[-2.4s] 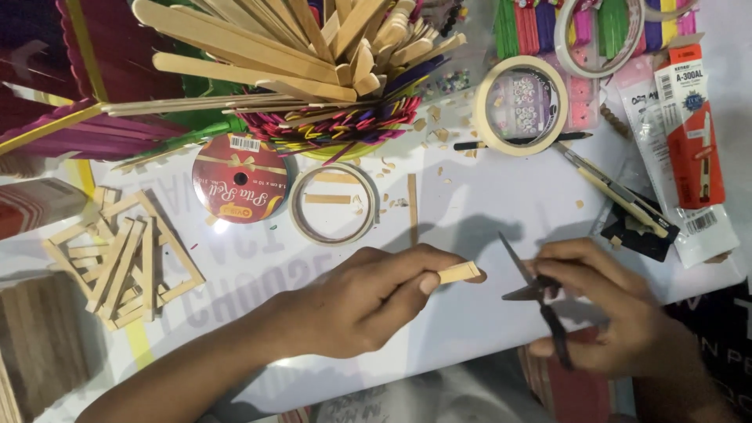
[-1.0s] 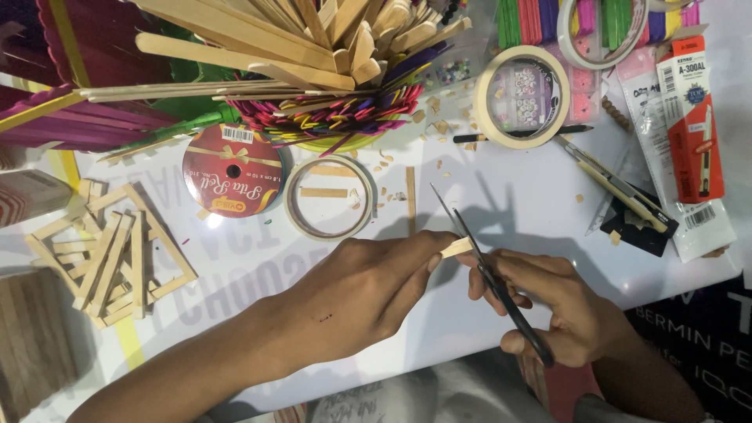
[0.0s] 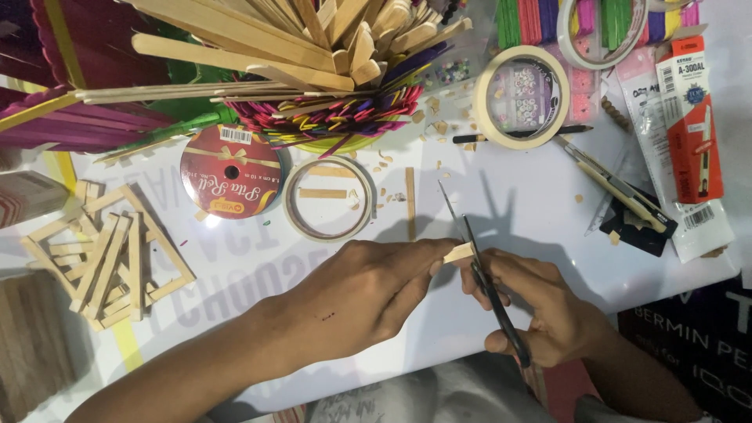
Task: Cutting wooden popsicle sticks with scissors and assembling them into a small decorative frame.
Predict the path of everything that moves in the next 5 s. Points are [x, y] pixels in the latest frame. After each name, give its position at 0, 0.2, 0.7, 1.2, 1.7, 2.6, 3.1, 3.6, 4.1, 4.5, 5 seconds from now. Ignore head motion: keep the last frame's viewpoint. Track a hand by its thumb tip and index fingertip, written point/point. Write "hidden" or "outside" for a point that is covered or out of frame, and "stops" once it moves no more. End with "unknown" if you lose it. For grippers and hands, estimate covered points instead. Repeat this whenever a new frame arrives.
black scissors with red-lined handles: [485, 276] [483, 275] [525, 219] [538, 203] stops
short cut popsicle stick: [457, 253] [457, 250] [437, 240] [390, 184] [404, 209] [421, 236] [429, 238] [432, 263] [433, 233] [401, 211] [420, 214]
narrow cut popsicle stick: [410, 208] [410, 208] [410, 208] [410, 208] [418, 217] [422, 232] [428, 233] hidden hidden hidden hidden
left hand: [424, 273]/[456, 257] [425, 271]/[460, 245] [409, 247]/[442, 234] [376, 204]/[403, 184] [397, 216]/[424, 199] [415, 238]/[426, 213] [423, 237]/[430, 213] [431, 257]/[436, 242] [429, 252]/[446, 229] [400, 220]/[412, 217] [412, 226]/[428, 208]
right hand: [489, 345]/[466, 291] [474, 341]/[466, 288] [535, 276]/[548, 195] [432, 224]/[394, 226] [430, 227]/[436, 219] [423, 225]/[435, 217] [428, 228]/[439, 230] [428, 237]/[442, 232] [424, 253]/[443, 249] [475, 248]/[463, 191] [547, 255]/[537, 212]

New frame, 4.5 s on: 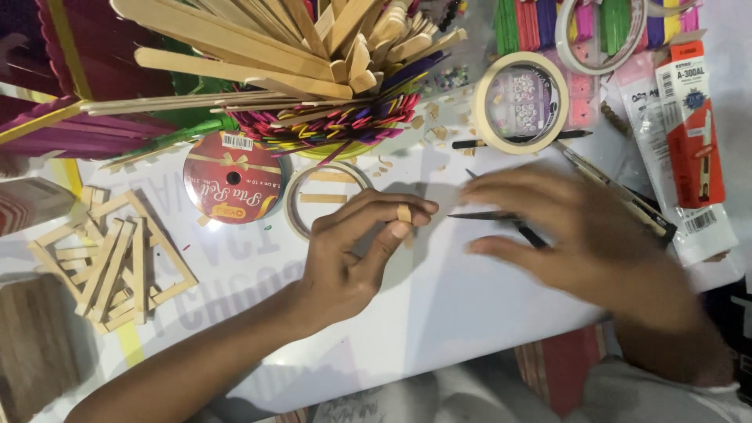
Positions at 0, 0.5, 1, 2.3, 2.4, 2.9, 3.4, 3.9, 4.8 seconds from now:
black scissors with red-lined handles: [512, 219] [512, 219] [551, 241] [488, 278] [488, 277] [489, 276] [505, 227] [498, 227] [498, 227]
cream masking tape roll: [521, 103] [521, 103] [521, 103] [521, 103] [521, 103] [521, 103] [521, 103] [531, 100] [452, 216]
short cut popsicle stick: [404, 216] [423, 219] [432, 244] [445, 247] [446, 247] [445, 252] [432, 268] [408, 261] [408, 261]
left hand: [403, 225]/[415, 221] [415, 230]/[432, 213] [421, 239]/[436, 238] [427, 256]/[446, 239] [426, 255]/[446, 239] [425, 260]/[448, 240] [417, 271]/[429, 266] [389, 256]/[400, 248] [439, 228]/[447, 203]
right hand: [478, 252]/[466, 195] [551, 258]/[540, 216] [588, 281]/[574, 228] [500, 337]/[484, 272] [498, 333]/[485, 271] [492, 327]/[491, 268] [541, 264]/[544, 260] [494, 140]/[476, 100] [470, 233]/[460, 206]

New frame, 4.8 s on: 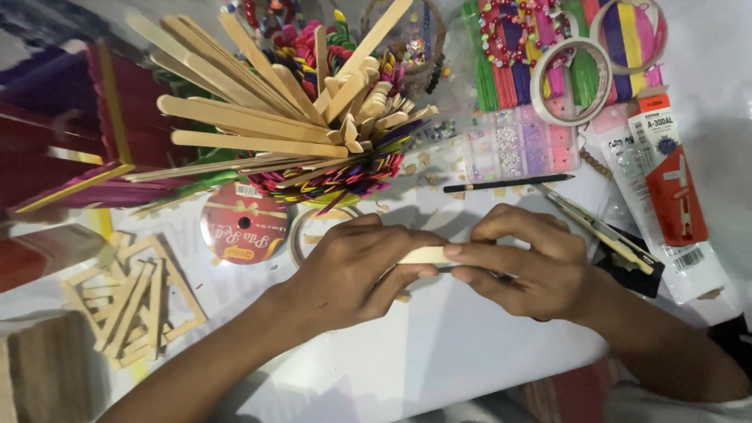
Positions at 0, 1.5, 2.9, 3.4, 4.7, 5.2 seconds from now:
cream masking tape roll: [437, 257] [429, 248] [407, 237] [421, 251] [470, 300] [542, 143]
left hand: [428, 268]/[436, 244] [458, 297]/[450, 234] [435, 258]/[418, 237] [440, 275]/[437, 252] [440, 311]/[452, 278] [389, 281]/[390, 277]
right hand: [459, 272]/[450, 247] [501, 256]/[504, 252] [439, 254]/[441, 241] [454, 275]/[453, 268] [510, 318]/[521, 316] [536, 190]/[542, 187]

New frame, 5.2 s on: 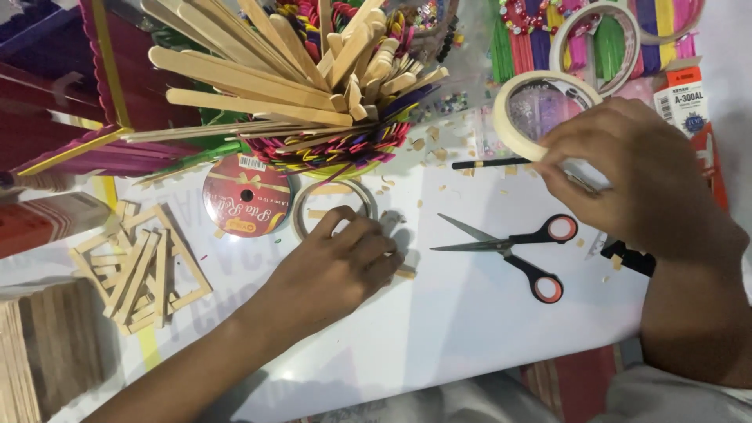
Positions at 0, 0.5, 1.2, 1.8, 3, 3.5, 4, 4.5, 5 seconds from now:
cream masking tape roll: [549, 118] [526, 125] stops
short cut popsicle stick: [404, 273] [409, 276] [467, 270] [454, 254] [465, 248] [463, 255] [451, 243] [461, 239] [448, 241]
left hand: [387, 260]/[389, 255] [395, 263]/[381, 276] [449, 266]/[460, 256] [441, 253]/[438, 243] [448, 251]/[452, 223] [430, 241]/[447, 242] [433, 241]/[443, 234] [448, 252]/[458, 238] [430, 247]/[450, 248]
right hand: [541, 168]/[548, 165] [513, 183]/[519, 159] [469, 271]/[482, 269] [444, 264]/[464, 248] [451, 254]/[472, 241] [453, 266]/[478, 256] [458, 257]/[477, 242] [471, 242]/[494, 227] [456, 248]/[483, 227]

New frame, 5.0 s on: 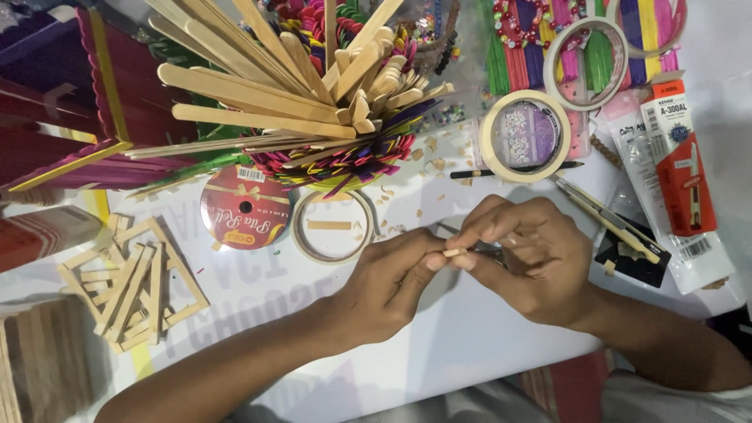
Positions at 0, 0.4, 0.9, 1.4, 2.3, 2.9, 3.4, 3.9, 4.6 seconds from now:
short cut popsicle stick: [454, 251] [428, 230] [427, 229] [425, 227] [436, 239] [438, 240] [440, 241] [441, 243] [440, 249]
left hand: [436, 258]/[454, 257] [411, 235]/[428, 246] [412, 236]/[429, 247] [411, 233]/[426, 245] [418, 243]/[435, 246] [421, 246]/[436, 246] [422, 247]/[438, 247] [425, 249]/[439, 248] [420, 253]/[436, 249]
right hand: [461, 257]/[488, 237] [474, 242]/[476, 227] [456, 248]/[460, 237] [446, 253]/[469, 193] [444, 248]/[455, 225] stops

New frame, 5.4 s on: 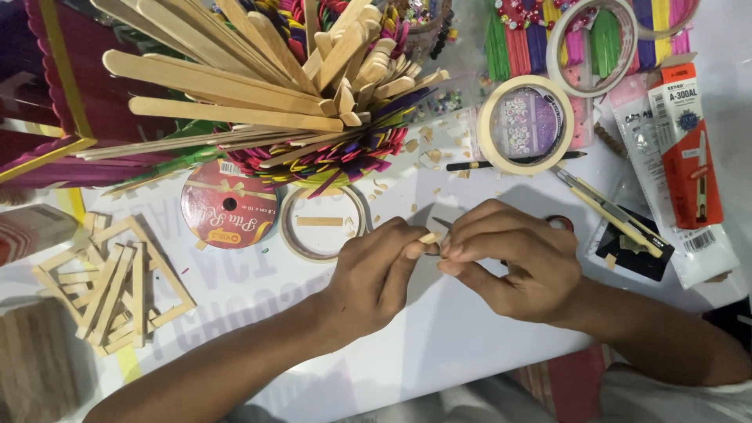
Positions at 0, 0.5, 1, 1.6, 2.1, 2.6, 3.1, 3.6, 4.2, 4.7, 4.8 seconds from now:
short cut popsicle stick: [429, 239] [437, 246] [438, 245] [439, 246] [444, 254] [439, 248] [450, 275] [455, 295] [455, 306] [451, 253] [447, 252]
left hand: [413, 248]/[430, 242] [416, 251]/[431, 250] [419, 251]/[431, 250] [420, 253]/[431, 257] [425, 260]/[441, 255] [422, 253]/[436, 274] [434, 271]/[440, 304] [443, 288]/[438, 326] [448, 302]/[425, 338] [434, 259]/[453, 273] [434, 258]/[437, 279]
right hand: [440, 263]/[454, 249] [444, 254]/[457, 245] [443, 255]/[459, 244] [442, 251]/[459, 243] [442, 259]/[458, 242] [447, 251]/[443, 234] [456, 275]/[440, 252] [461, 296]/[444, 280] [461, 305]/[446, 292] [454, 260]/[444, 243] [449, 256]/[447, 241]

